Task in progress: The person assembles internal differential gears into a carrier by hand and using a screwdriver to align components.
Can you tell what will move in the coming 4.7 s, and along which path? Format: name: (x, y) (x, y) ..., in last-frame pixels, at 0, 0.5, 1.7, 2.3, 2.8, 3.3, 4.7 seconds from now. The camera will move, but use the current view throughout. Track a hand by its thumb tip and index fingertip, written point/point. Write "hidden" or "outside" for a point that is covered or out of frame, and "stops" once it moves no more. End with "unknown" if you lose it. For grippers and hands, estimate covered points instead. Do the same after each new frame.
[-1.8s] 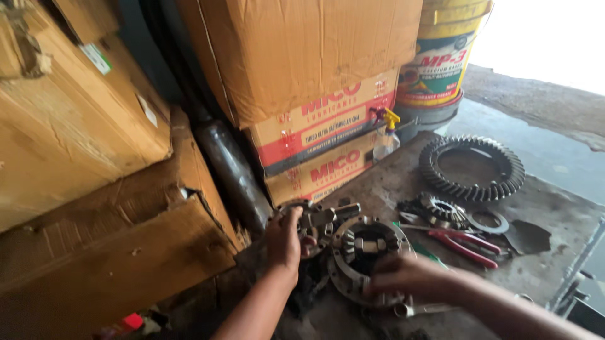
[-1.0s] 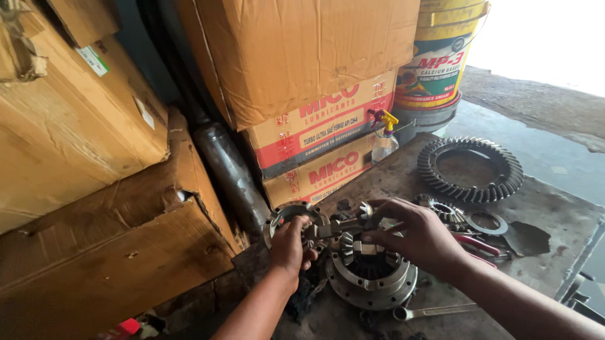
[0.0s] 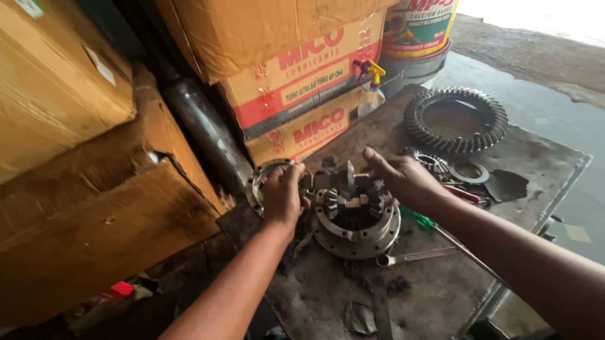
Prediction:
steel differential cross shaft: (326, 179) (332, 178) (323, 186) (342, 183) (342, 181) (346, 179) (355, 197)
small bevel spider gear: (347, 178) (356, 176) (349, 186) (372, 169) (371, 168) (378, 159) (353, 167)
small bevel spider gear: hidden hidden hidden (331, 197) (323, 197) (334, 199) (357, 223)
left hand: (300, 165)/(303, 175) (307, 161)/(310, 167) (304, 164)/(307, 174) (322, 169)/(326, 176) (320, 175)/(328, 186) (333, 170)/(336, 182) (365, 204)/(372, 245)
right hand: (367, 156)/(367, 175) (369, 150)/(363, 159) (355, 210)/(350, 167) (355, 174)/(363, 167) (367, 197)/(364, 152) (365, 179)/(371, 153) (343, 179)/(353, 167)

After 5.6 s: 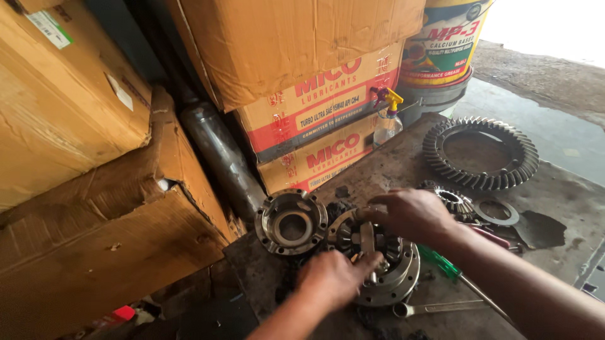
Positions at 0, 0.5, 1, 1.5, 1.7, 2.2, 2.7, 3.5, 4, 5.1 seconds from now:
left hand: (378, 255)/(348, 287) (353, 269)/(335, 253) (347, 253)/(332, 240) (364, 261)/(346, 239) (371, 286)/(363, 247) (371, 278)/(358, 244) (362, 255)/(346, 231) (347, 237)/(339, 215) (345, 236)/(334, 207) (346, 228)/(340, 217)
right hand: (363, 218)/(370, 203) (371, 255)/(363, 226) (374, 256)/(369, 240) (388, 204)/(388, 192) (371, 221)/(368, 201) (370, 225)/(367, 200) (369, 218)/(368, 208) (393, 262)/(399, 254) (402, 201)/(392, 201) (391, 233)/(396, 226)

